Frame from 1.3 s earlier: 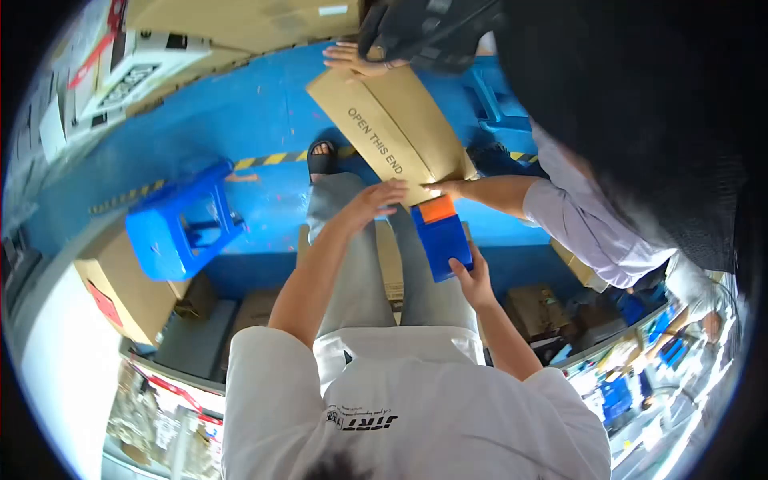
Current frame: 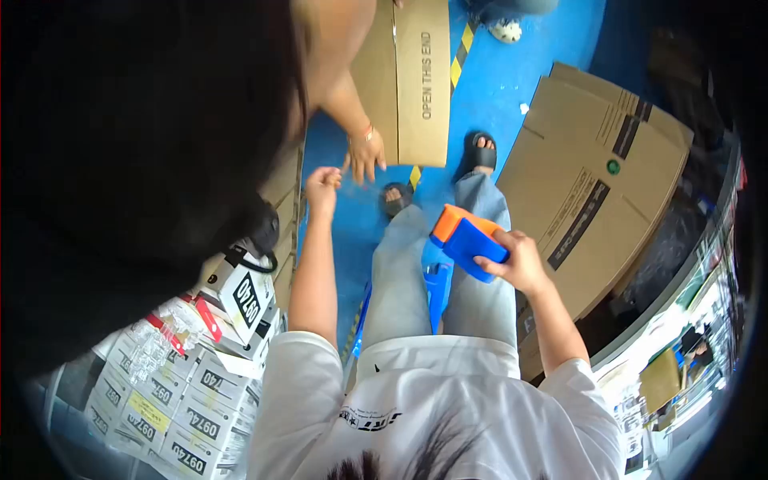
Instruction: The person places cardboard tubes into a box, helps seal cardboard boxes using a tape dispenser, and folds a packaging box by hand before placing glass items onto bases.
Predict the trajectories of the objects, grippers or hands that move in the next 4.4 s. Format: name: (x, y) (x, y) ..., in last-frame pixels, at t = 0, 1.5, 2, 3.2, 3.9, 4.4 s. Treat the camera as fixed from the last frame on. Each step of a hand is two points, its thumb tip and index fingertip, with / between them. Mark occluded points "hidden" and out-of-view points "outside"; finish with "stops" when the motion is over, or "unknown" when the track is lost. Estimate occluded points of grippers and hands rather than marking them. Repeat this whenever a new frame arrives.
blue and orange tape dispenser: (469, 242) (455, 187) (484, 182) (462, 163) (492, 192) (488, 220)
cardboard box marked OPEN THIS END: (402, 82) (402, 82) (400, 119) (406, 99) (395, 104) (395, 104)
left hand: (340, 170)/(341, 170) (339, 147)/(320, 136) (401, 148)/(356, 121) (402, 150)/(355, 121) (362, 136)/(338, 125) (345, 180)/(340, 181)
right hand: (477, 261)/(493, 247) (458, 195)/(472, 180) (484, 186)/(494, 172) (457, 169)/(470, 165) (489, 183)/(500, 189) (492, 215)/(496, 223)

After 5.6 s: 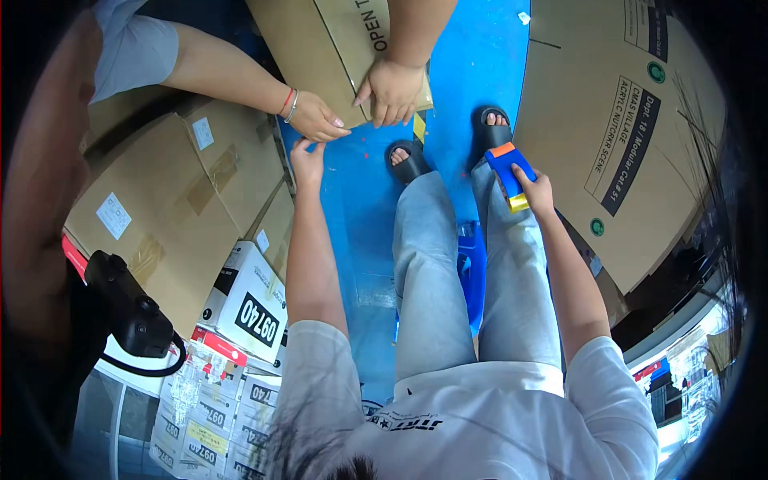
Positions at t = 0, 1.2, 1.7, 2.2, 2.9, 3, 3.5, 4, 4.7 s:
blue and orange tape dispenser: (510, 174) (531, 209) (605, 273) (616, 291) (711, 258) (696, 244) (642, 144) (590, 179) (510, 136)
left hand: (325, 139)/(316, 139) (439, 161)/(432, 142) (594, 193)/(589, 198) (534, 200)/(533, 202) (223, 88)/(233, 96) (230, 54)/(239, 64) outside outside outside
right hand: (514, 166)/(521, 176) (541, 210)/(536, 213) (612, 307)/(614, 281) (630, 327)/(632, 295) (729, 282)/(723, 262) (720, 276)/(711, 251) (660, 167)/(654, 173) (602, 200)/(599, 207) (512, 158)/(521, 163)

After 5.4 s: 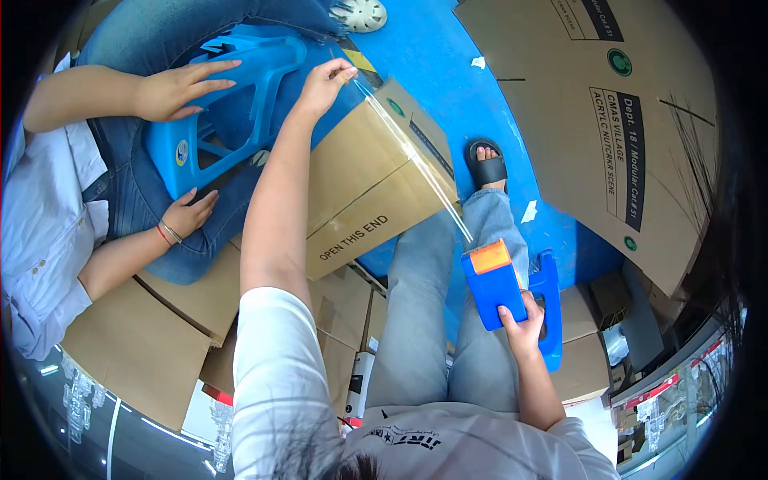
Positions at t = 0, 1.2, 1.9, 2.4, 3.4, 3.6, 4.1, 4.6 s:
blue and orange tape dispenser: (494, 284) (489, 271) (481, 272) (470, 255) (475, 266) (465, 254) (479, 246) (510, 283)
cardboard box marked OPEN THIS END: (372, 182) (349, 182) (337, 184) (338, 187) (334, 186) (337, 186) (333, 173) (313, 185)
left hand: (356, 71)/(355, 78) (376, 174)/(387, 149) (368, 185)/(373, 156) (367, 157)/(411, 173) (350, 157)/(396, 177) (345, 158)/(393, 176) (429, 235)/(438, 226) (459, 277)/(479, 255)
right hand: (500, 307)/(508, 297) (498, 290)/(501, 283) (488, 288)/(493, 276) (477, 269)/(487, 250) (480, 284)/(487, 266) (469, 268)/(488, 250) (476, 241)/(495, 240) (511, 285)/(520, 280)

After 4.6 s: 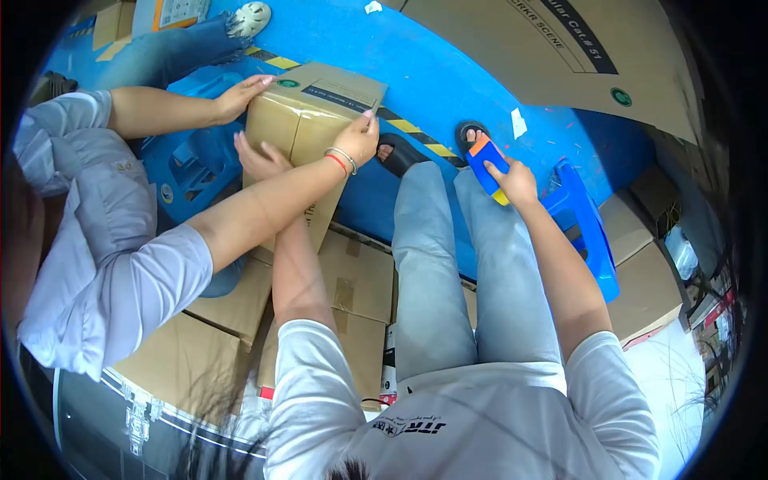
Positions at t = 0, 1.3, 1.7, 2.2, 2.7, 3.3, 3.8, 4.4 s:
blue and orange tape dispenser: (488, 167) hidden hidden hidden hidden hidden hidden (591, 456)

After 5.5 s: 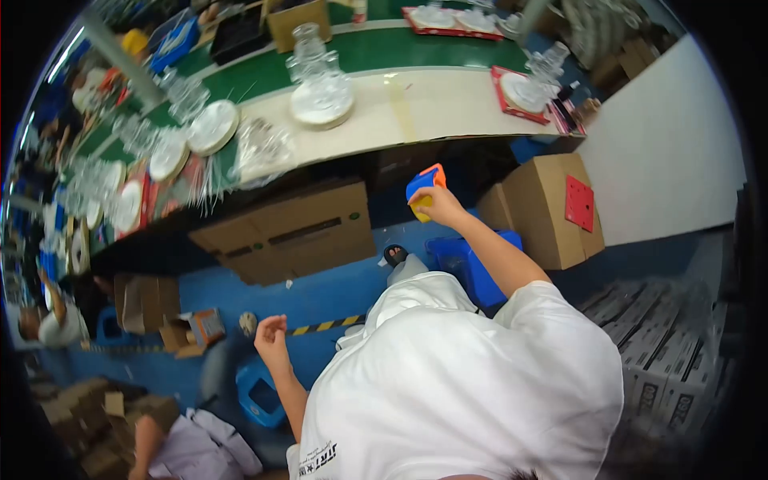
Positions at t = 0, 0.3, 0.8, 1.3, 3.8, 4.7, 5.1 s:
blue and orange tape dispenser: (425, 191) (454, 110) (451, 96) stops
left hand: (280, 326)/(278, 316) (321, 267)/(319, 259) (352, 214)/(348, 212) (367, 176)/(373, 182) unknown
right hand: (417, 209)/(412, 203) (446, 129)/(444, 130) (447, 117)/(444, 114) (514, 133)/(515, 126) unknown

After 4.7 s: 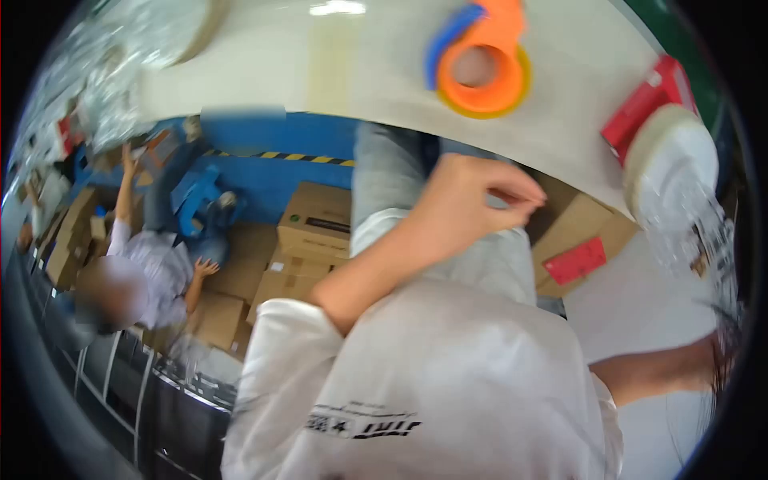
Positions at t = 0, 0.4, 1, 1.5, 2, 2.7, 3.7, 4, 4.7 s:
clear nutcracker figurine on white base: (684, 204) (684, 204) (681, 154) (635, 85) (644, 98) (648, 83) (645, 96) (657, 106) (679, 137)
left hand: (518, 210)/(534, 200) (538, 227)/(540, 219) (533, 203)/(539, 197) (556, 198)/(564, 192) (421, 187)/(430, 177) (240, 280)/(236, 264) (214, 228)/(211, 222) (192, 254)/(199, 263) (487, 192)/(452, 199)

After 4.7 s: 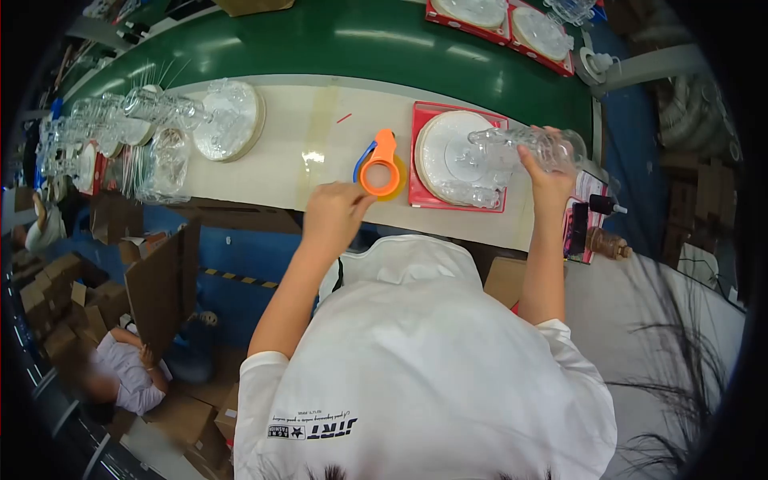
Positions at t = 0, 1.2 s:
clear nutcracker figurine on white base: (486, 156) (590, 175)
red cardboard tray: (456, 158) (425, 114)
left hand: (370, 199)/(358, 205) (392, 113)/(377, 95)
right hand: (522, 149)/(545, 130) (632, 190)/(648, 190)

